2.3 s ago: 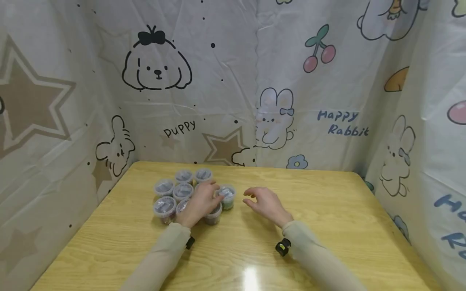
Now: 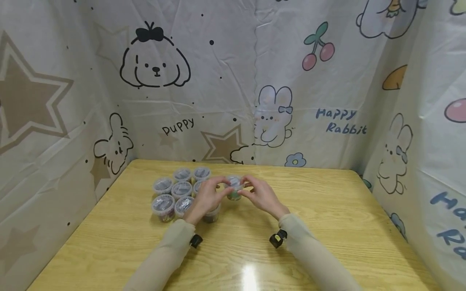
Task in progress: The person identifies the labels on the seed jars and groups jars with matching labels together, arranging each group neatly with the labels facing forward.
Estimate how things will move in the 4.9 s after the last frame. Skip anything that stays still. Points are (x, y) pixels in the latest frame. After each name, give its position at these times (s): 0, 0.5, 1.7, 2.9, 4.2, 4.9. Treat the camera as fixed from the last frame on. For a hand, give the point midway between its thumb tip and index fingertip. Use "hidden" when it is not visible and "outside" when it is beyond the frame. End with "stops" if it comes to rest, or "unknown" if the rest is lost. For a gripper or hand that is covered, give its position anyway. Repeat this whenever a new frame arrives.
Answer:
right hand: (238, 188) (245, 184) (246, 182) stops

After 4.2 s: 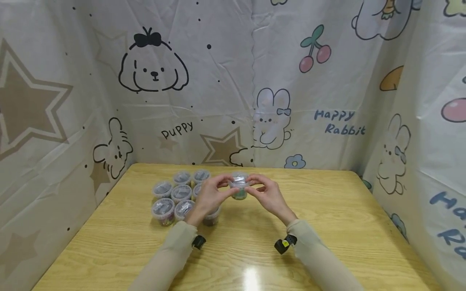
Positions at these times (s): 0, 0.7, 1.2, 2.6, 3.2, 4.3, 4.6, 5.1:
clear seed jar with green label: (239, 187) (238, 187) (241, 187) (242, 188) (241, 188) (247, 187) (253, 185) (266, 182)
left hand: (237, 184) (234, 186) (234, 186) (237, 181) (237, 183) (244, 182) (250, 179) (261, 176)
right hand: (245, 183) (246, 182) (247, 182) (248, 182) (246, 180) (252, 183) (257, 181) (269, 179)

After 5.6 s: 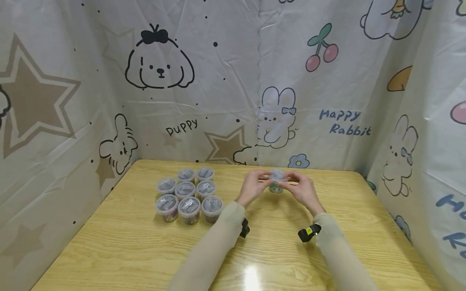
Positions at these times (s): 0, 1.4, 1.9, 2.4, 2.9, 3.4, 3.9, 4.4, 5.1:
clear seed jar with green label: (277, 181) (290, 184) stops
left hand: (272, 176) (281, 184) (279, 181) (270, 182) (257, 178) (239, 178) (229, 186) (217, 192) (214, 206)
right hand: (279, 179) (293, 184) (291, 181) (285, 179) (272, 181) (256, 188) (247, 194) (239, 198) (221, 204)

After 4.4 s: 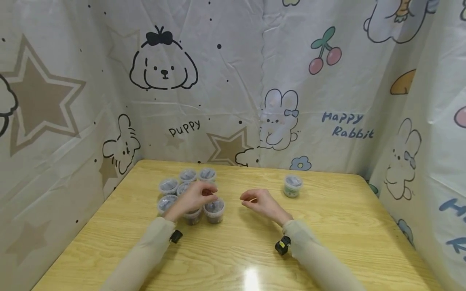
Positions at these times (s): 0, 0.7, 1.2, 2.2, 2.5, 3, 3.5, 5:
clear seed jar with purple label: (214, 211) (215, 211) (215, 210) (226, 202) (233, 198) (240, 193) (241, 192) (251, 192)
left hand: (219, 193) (216, 207) (217, 211) (225, 201) (232, 197) (239, 191) (239, 190) (246, 186)
right hand: (241, 199) (223, 205) (223, 210) (232, 202) (239, 199) (245, 193) (249, 188) (254, 185)

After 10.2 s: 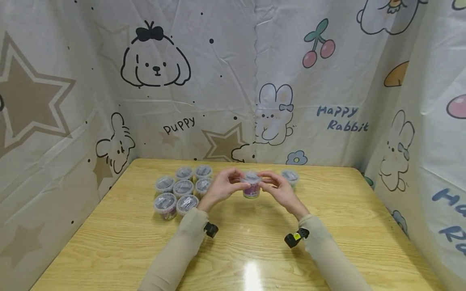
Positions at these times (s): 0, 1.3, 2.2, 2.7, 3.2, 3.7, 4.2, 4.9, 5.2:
clear seed jar with purple label: (251, 185) (265, 187) (282, 193) (289, 197) (293, 197) stops
left hand: (247, 181) (261, 181) (278, 189) (284, 194) (288, 194) (289, 195) (289, 193) (269, 191) (256, 189)
right hand: (257, 177) (271, 182) (289, 190) (296, 196) (299, 197) (300, 197) (299, 192) (293, 184) (283, 183)

